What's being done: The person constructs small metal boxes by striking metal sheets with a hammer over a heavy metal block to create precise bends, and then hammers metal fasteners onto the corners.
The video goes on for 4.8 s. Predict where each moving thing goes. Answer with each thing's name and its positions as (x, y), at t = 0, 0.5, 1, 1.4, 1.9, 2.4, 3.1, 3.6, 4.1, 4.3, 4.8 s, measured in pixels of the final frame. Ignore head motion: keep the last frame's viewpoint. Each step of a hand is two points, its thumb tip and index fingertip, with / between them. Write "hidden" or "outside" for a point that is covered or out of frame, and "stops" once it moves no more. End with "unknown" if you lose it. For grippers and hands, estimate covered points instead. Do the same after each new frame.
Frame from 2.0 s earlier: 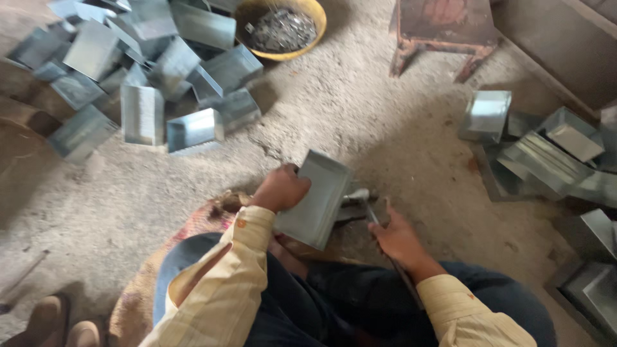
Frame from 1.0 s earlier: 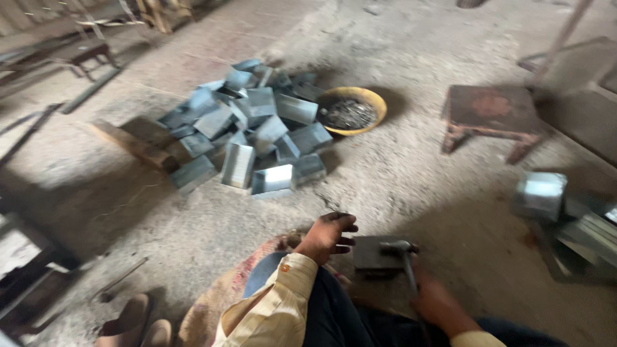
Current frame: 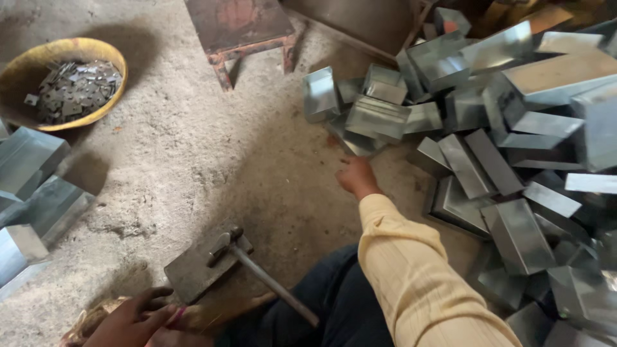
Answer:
ball-peen hammer: (258, 272) (258, 272) (258, 272) (263, 271) (269, 270) (266, 212) (233, 233) (223, 244) (270, 257) (275, 247) (255, 262)
folded sheet-metal box: (355, 141) (339, 147) (330, 155) (192, 253) (200, 287) (178, 285) (175, 280) (175, 277) (173, 282) (174, 280) (168, 281)
shallow sheet-metal box: (378, 119) (371, 131) (356, 175) stops
left hand: (173, 307)/(171, 292) (175, 307)/(173, 297) (172, 298)/(172, 282) (197, 250)/(201, 262) (171, 280)/(178, 270) (167, 278)/(172, 261) (176, 270)/(176, 259) (175, 271)/(175, 261) (174, 270)/(175, 263) (175, 270)/(176, 261) (171, 272)/(169, 258)
right hand: (341, 172)/(343, 158) (345, 177)/(348, 147) (340, 149)/(351, 125) (206, 301)/(173, 275) (262, 264)/(262, 260) (276, 242)/(278, 209) (228, 254)/(234, 237) (226, 261)/(225, 227) (251, 250)/(246, 237) (266, 227)/(263, 227) (247, 257)/(245, 261)

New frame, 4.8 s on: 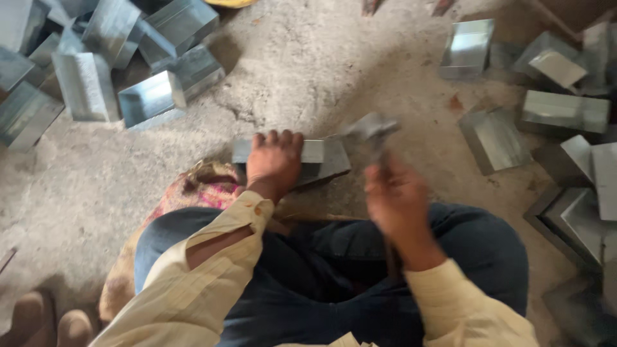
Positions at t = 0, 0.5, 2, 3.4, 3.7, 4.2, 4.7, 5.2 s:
ball-peen hammer: (383, 173) (364, 179) (376, 174) (350, 179) (370, 201) (378, 197) (354, 170) (342, 155)
folded sheet-metal box: (289, 158) (291, 160) (278, 144) (285, 150) (288, 151) (298, 171) (280, 166) (282, 166)
left hand: (290, 153)/(291, 141) (298, 155)/(300, 145) (252, 121)/(241, 114) (247, 140)/(243, 137) (276, 145)/(241, 116) (301, 178)/(291, 150) (284, 147)/(273, 162) (283, 147)/(278, 166)
right hand: (376, 166)/(370, 170) (355, 179)/(354, 160) (362, 187)/(385, 153) (346, 192)/(359, 162) (356, 192)/(354, 189) (364, 193)/(365, 181) (360, 175)/(374, 153) (339, 170)/(346, 143)

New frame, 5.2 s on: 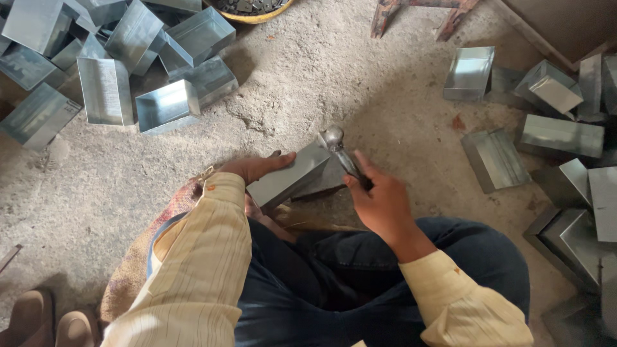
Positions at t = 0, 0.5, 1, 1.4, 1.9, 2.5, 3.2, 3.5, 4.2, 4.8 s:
ball-peen hammer: (350, 167) (525, 140) (396, 176) (397, 172) (393, 171) (422, 171) (381, 183) (384, 208) (387, 209) (383, 206)
folded sheet-metal box: (289, 175) (330, 148) (327, 145) (332, 143) (337, 141) (338, 139) (293, 180) (309, 179) (313, 182) (308, 177)
left hand: (292, 157)/(284, 176) (326, 187)/(301, 123) (331, 186)/(302, 123) (333, 183)/(306, 122) (333, 182)/(310, 122) (330, 179)/(312, 121) (301, 168)/(285, 156) (307, 180)/(297, 149) (294, 171)/(310, 153) (286, 176)/(254, 166)
right hand: (347, 181)/(354, 156) (461, 181)/(490, 142) (401, 200)/(413, 170) (398, 194)/(410, 169) (385, 184)/(392, 163) (410, 185)/(419, 163) (376, 190)/(377, 175) (375, 197)/(372, 201) (377, 195)/(374, 196) (373, 191)/(372, 196)

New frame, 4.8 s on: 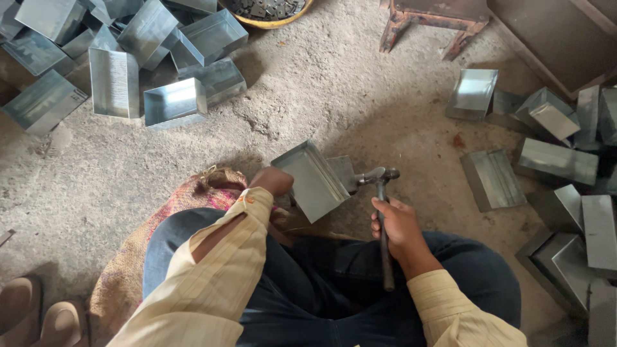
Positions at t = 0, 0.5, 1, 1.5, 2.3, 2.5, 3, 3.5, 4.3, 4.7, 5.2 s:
ball-peen hammer: (384, 214) (365, 230) (341, 203) (342, 208) (334, 203) (333, 204) (382, 240) (377, 239) (376, 236) (379, 193) (380, 221)
folded sheet-metal box: (310, 180) (327, 157) (324, 159) (323, 156) (313, 154) (310, 157) (298, 157) (293, 151) (285, 150) (288, 149) (294, 157)
left hand: (288, 178)/(257, 165) (305, 156)/(298, 131) (304, 157)/(296, 137) (299, 159)/(292, 132) (294, 150)/(285, 138) (294, 154)/(284, 140) (272, 146)/(270, 141) (271, 146)/(271, 143) (273, 140)/(273, 142) (275, 140)/(273, 143) (280, 130)/(275, 124)
right hand: (375, 199)/(374, 203) (355, 231)/(357, 212) (337, 214)/(345, 193) (336, 219)/(344, 199) (329, 220)/(338, 198) (325, 213)/(335, 196) (371, 235)/(374, 233) (367, 233)/(369, 235) (365, 231)/(363, 233) (369, 210)/(375, 192) (372, 213)/(371, 215)

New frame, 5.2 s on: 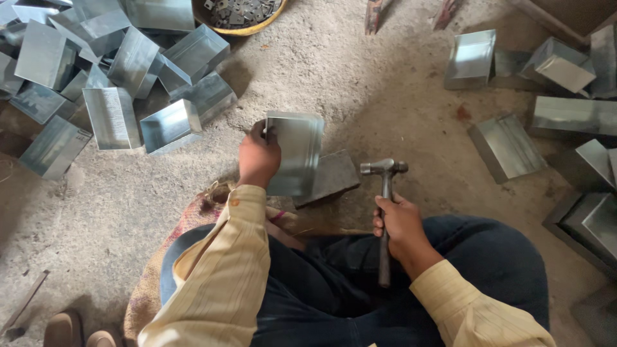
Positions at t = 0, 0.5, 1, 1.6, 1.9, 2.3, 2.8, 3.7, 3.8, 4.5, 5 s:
ball-peen hammer: (387, 204) (398, 169) (344, 173) (353, 167) (412, 141) (568, 170) (376, 175) (403, 188) (398, 190) (375, 179) (429, 151)
folded sheet-metal box: (292, 154) (310, 195) (307, 191) (306, 197) (307, 171) (306, 167) (307, 165) (310, 167) (308, 167) (301, 160) (299, 181)
left hand: (272, 131)/(269, 125) (312, 175)/(287, 140) (307, 179)/(281, 144) (311, 177)/(292, 150) (311, 160)/(316, 155) (314, 161)/(319, 156) (315, 161)/(320, 155) (332, 182)/(306, 138) (327, 199)/(306, 135) (310, 188)/(297, 133) (303, 164)/(286, 185)
right hand: (378, 198)/(377, 200) (390, 183)/(394, 170) (340, 183)/(341, 162) (351, 181)/(357, 161) (404, 161)/(411, 137) (437, 187)/(443, 175) (372, 191)/(379, 164) (392, 190)/(392, 192) (386, 191)/(387, 194) (369, 196)/(378, 170) (426, 181)/(440, 146)

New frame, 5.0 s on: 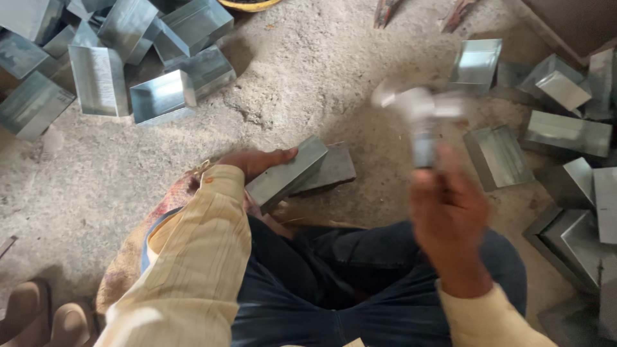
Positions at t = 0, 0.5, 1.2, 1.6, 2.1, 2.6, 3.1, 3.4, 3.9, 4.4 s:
ball-peen hammer: (423, 149) (364, 158) (357, 167) (591, 188) (409, 160) (374, 174) (410, 156) (575, 211) (443, 163) (392, 176)
folded sheet-metal box: (287, 173) (282, 171) (287, 171) (318, 129) (322, 131) (326, 131) (331, 131) stops
left hand: (293, 156)/(273, 176) (289, 152)/(268, 145) (303, 162)/(275, 129) (322, 171)/(289, 112) (325, 174)/(292, 110) (328, 174)/(299, 109) (329, 174)/(301, 108) (332, 176)/(303, 110) stops
right hand: (419, 178)/(433, 145) (367, 176)/(373, 160) (360, 181)/(366, 162) (496, 168)/(519, 131) (395, 192)/(409, 164) (380, 186)/(392, 168) (406, 183)/(418, 156) (557, 197)/(563, 196) (418, 183)/(440, 149) (386, 196)/(399, 174)

